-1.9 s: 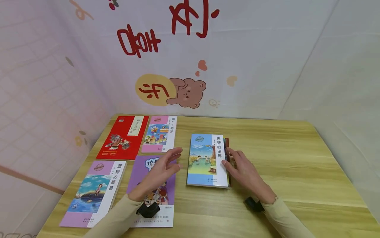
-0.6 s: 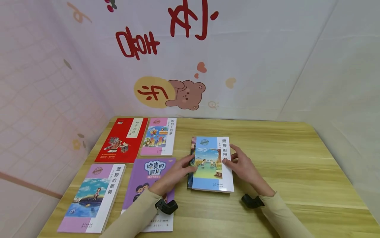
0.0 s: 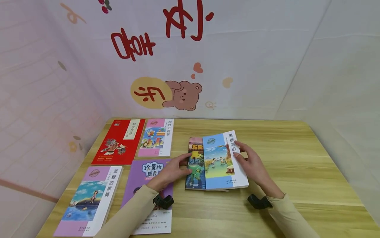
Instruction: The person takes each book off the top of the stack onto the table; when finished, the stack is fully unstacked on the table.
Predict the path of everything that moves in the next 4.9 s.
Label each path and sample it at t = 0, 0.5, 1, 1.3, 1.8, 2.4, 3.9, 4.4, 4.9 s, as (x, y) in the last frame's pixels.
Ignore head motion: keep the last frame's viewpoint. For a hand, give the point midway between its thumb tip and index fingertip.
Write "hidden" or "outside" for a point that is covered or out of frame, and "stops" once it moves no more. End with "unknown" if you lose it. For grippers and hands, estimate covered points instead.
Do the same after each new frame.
light blue and white book: (224, 160) (240, 151) (254, 141) (255, 137) (253, 138) (251, 140) stops
right hand: (236, 148) (253, 142) (270, 132) (271, 130) (268, 131) (268, 135) (239, 157) (231, 160) (228, 160)

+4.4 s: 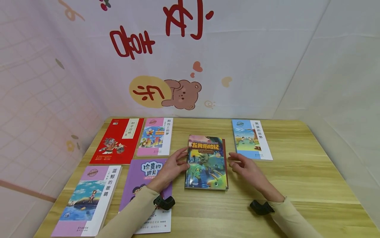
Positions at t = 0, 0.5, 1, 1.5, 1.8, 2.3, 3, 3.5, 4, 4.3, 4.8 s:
green cartoon adventure book: (206, 161) (209, 163) (211, 165) (212, 163) (214, 164) (216, 163) (228, 156) (245, 147) (264, 140) (273, 137) (284, 138)
left hand: (188, 157) (192, 161) (193, 162) stops
right hand: (231, 159) (228, 159) (226, 158) (226, 155) (227, 154) (229, 156) (243, 150) (263, 142) (283, 136) (294, 133) (305, 133)

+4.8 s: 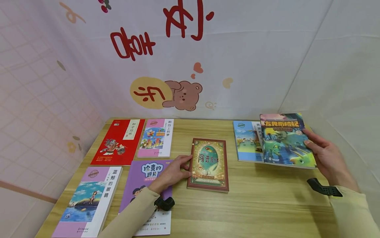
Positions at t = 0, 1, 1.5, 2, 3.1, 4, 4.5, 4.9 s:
green cartoon adventure book: (286, 139) (293, 142) (292, 144) (288, 145) stops

